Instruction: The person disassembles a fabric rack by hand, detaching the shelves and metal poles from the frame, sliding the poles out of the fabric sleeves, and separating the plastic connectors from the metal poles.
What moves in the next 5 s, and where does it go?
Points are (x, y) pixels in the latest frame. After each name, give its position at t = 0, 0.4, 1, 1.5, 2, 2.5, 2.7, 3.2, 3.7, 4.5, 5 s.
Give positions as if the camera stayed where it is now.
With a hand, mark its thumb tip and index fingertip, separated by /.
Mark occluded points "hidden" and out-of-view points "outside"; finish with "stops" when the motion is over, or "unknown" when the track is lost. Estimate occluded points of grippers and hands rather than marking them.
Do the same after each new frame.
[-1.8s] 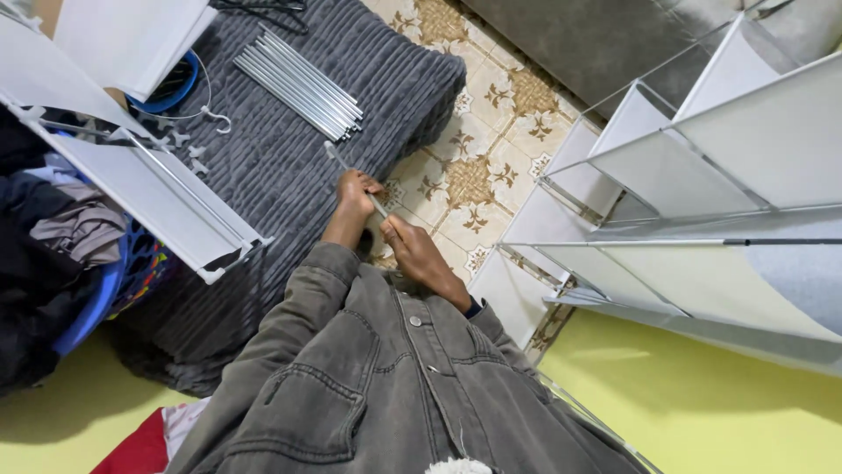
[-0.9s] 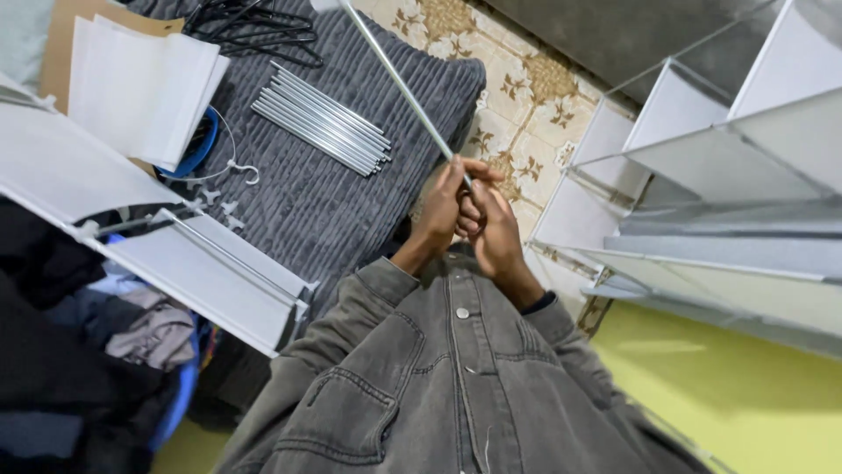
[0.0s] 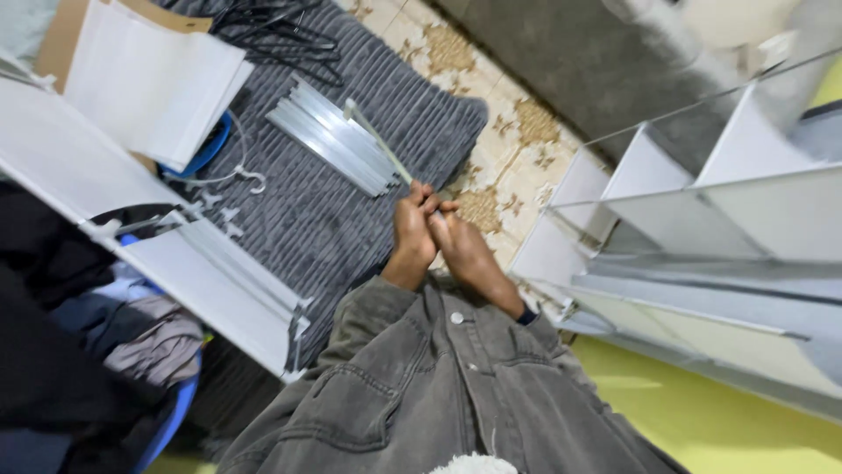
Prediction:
silver metal pole: (392, 159) (401, 174) (342, 133) (363, 168) (400, 180) (398, 146) (354, 147) (349, 204) (323, 234) (272, 216) (329, 187)
white plastic connector: (350, 108) (371, 134) (390, 103) (410, 71) (455, 114) (505, 161) hidden hidden hidden (241, 206) (241, 206)
white plastic connector: hidden hidden (403, 203) (358, 225) (298, 253) (295, 155) (238, 127) (287, 176) (257, 220) (336, 184) (401, 155)
left hand: (413, 182)/(428, 194) (424, 187)/(432, 193) (378, 161)/(392, 172) (331, 241)/(345, 269) (319, 246)/(327, 244) (235, 175)/(252, 181) (326, 151)/(350, 155) (323, 186)/(343, 186) (280, 219)/(296, 212) (271, 209)/(278, 203) (336, 188)/(336, 175)
right hand: (433, 226)/(436, 229) (432, 227)/(441, 219) (393, 219)/(401, 212) (434, 122)/(441, 103) (485, 92)/(482, 99) (494, 129)/(489, 155) (421, 157)/(429, 178) (374, 221)/(397, 233) (411, 212)/(425, 227) (327, 184)/(322, 192) (404, 136)/(368, 154)

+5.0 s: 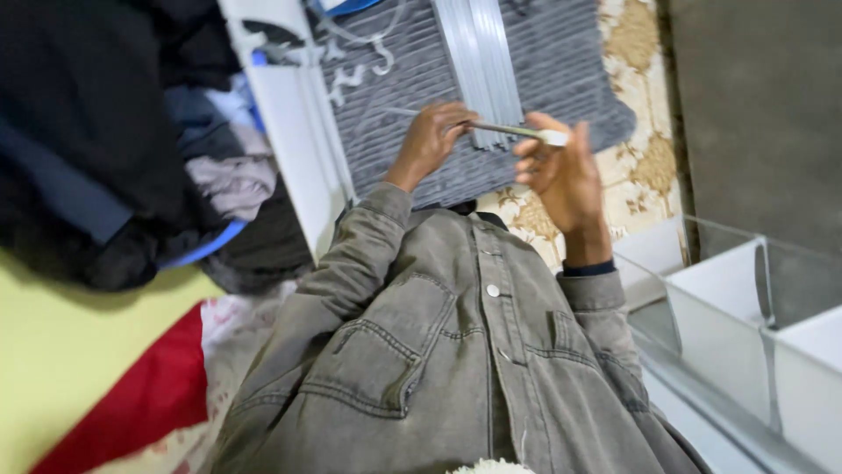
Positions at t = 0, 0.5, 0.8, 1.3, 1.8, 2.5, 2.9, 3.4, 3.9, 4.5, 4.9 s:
silver metal pole: (463, 122) (480, 103) (465, 106) (475, 128) (433, 124) (526, 141) (500, 156) (501, 145) (514, 148) (492, 100) (516, 109)
white plastic connector: (554, 137) (492, 207) (514, 197) hidden hidden (522, 197) (514, 172) (478, 151) (390, 83) (406, 89) (406, 89)
left hand: (468, 128)/(477, 115) (466, 122)/(450, 100) (467, 101)/(496, 117) (469, 103)/(485, 119) (440, 88)/(451, 101) (544, 150)/(560, 170) (521, 149)/(538, 169) (480, 127)/(498, 140) (383, 81)/(387, 88) (425, 158)/(432, 155) (434, 190)/(434, 187)
right hand: (586, 130)/(532, 121) (521, 187)/(515, 165) (515, 191)/(508, 201) (506, 198)/(504, 213) (506, 224)/(501, 236) (542, 201)/(540, 197) (519, 208)/(551, 182) (539, 212)/(521, 211) (556, 222)/(537, 219) (516, 140)/(500, 146) (533, 80)/(520, 95)

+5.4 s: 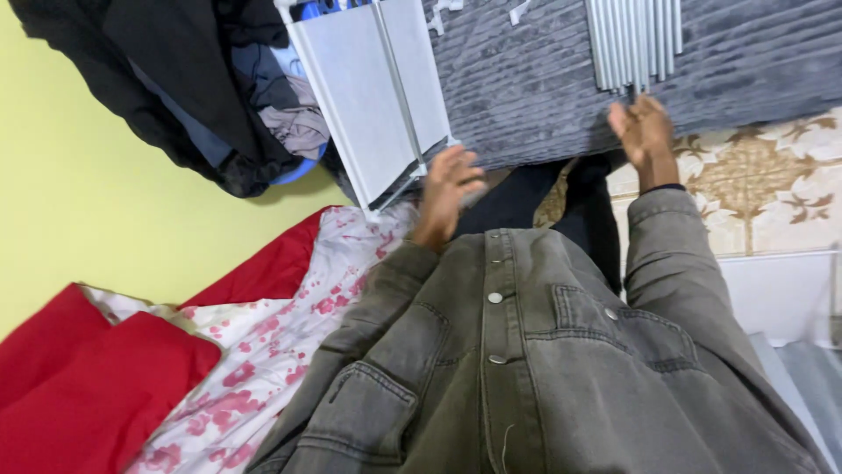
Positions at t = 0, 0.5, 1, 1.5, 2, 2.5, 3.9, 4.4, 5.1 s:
white three-panel fabric shelf frame: (368, 92) (368, 92) (357, 36) (326, 3) outside outside (200, 4) outside outside
left hand: (462, 161)/(463, 147) (346, 182)/(327, 174) (381, 154)/(371, 160) (374, 166)/(373, 168) (326, 180)/(335, 184) (312, 181)/(340, 191) (385, 291)/(423, 265) (385, 256)/(423, 268) (403, 268)/(416, 280)
right hand: (638, 44)/(630, 43) (522, 117)/(508, 114) (452, 170)/(453, 158) (388, 197)/(411, 159) (386, 216)/(389, 180) (402, 230)/(408, 215) (357, 292)/(402, 270) (367, 280)/(399, 262) (390, 292)/(403, 284)

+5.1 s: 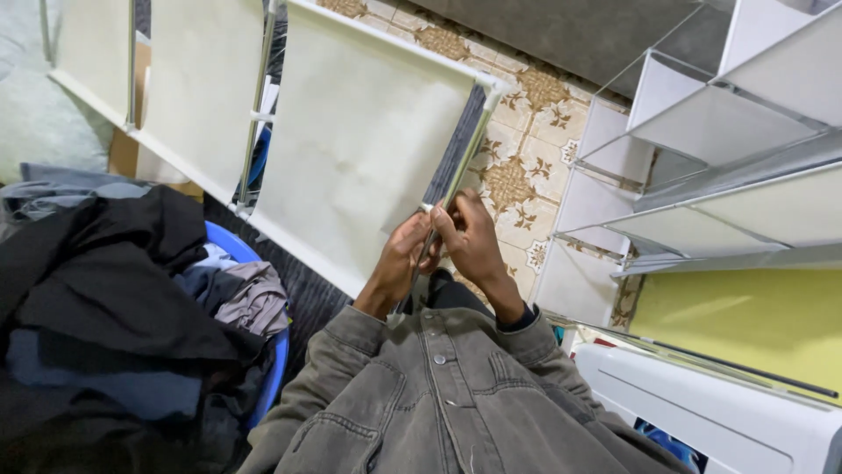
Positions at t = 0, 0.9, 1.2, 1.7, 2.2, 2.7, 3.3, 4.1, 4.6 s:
white three-panel fabric shelf frame: (210, 99) (236, 95) (248, 91) (251, 106) (246, 87) (315, 154) (260, 90) (289, 77) (281, 67)
metal pole with white end connectors: hidden hidden hidden hidden hidden hidden hidden (436, 166) (454, 170)
left hand: (427, 215)/(442, 223) (429, 197)/(451, 213) (437, 195)/(459, 202) (437, 197)/(464, 202) (435, 198)/(459, 205) (474, 193)/(488, 204) (439, 214)/(455, 203) (337, 132)/(341, 134) (352, 118)/(357, 114)
right hand: (436, 207)/(438, 213) (433, 195)/(444, 216) (441, 195)/(449, 218) (450, 203)/(445, 209) (450, 193)/(446, 211) (486, 174)/(468, 178) (491, 163)/(494, 158) (536, 188)/(525, 186) (576, 176)/(547, 186)

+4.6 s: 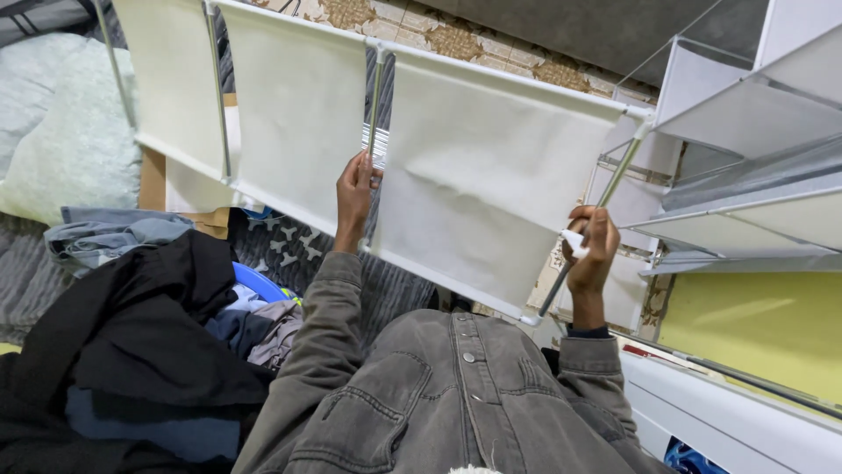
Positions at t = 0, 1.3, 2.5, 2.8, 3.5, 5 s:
white three-panel fabric shelf frame: (296, 118) (301, 199) (264, 172) (219, 181) (206, 210) (225, 237)
metal pole with white end connectors: (474, 205) (507, 235) (466, 236) (410, 236) hidden hidden
left hand: (368, 157)/(373, 150) (391, 202)/(413, 214) (365, 178)/(368, 197) (310, 183)/(319, 196) (265, 202)/(280, 201) (283, 255)/(281, 245)
right hand: (601, 214)/(571, 219) (630, 240)/(622, 225) (564, 251)/(559, 257) (506, 253)/(501, 247) (435, 281)/(440, 280) (439, 293)/(429, 295)

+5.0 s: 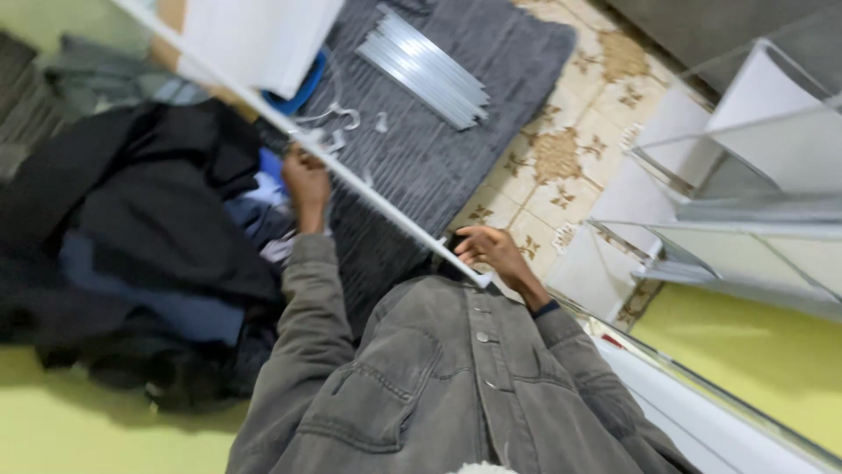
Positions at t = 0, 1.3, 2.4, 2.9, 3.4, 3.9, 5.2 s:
white three-panel fabric shelf frame: (263, 112) (241, 122) (246, 147) (267, 130) stops
metal pole with white end connectors: hidden hidden (447, 171) (469, 168) (501, 183) (638, 182) (616, 240)
left hand: (314, 152)/(315, 141) (324, 174)/(312, 150) (324, 178)/(251, 162) (418, 214)/(394, 179) (525, 230)/(525, 234) (608, 262)/(608, 263) (516, 205)/(518, 184)
right hand: (472, 235)/(458, 235) (339, 168)/(336, 159) (487, 192)/(475, 191) (497, 218)/(493, 223) (536, 239)/(534, 239) (625, 303)/(611, 282) (724, 273)/(703, 275)

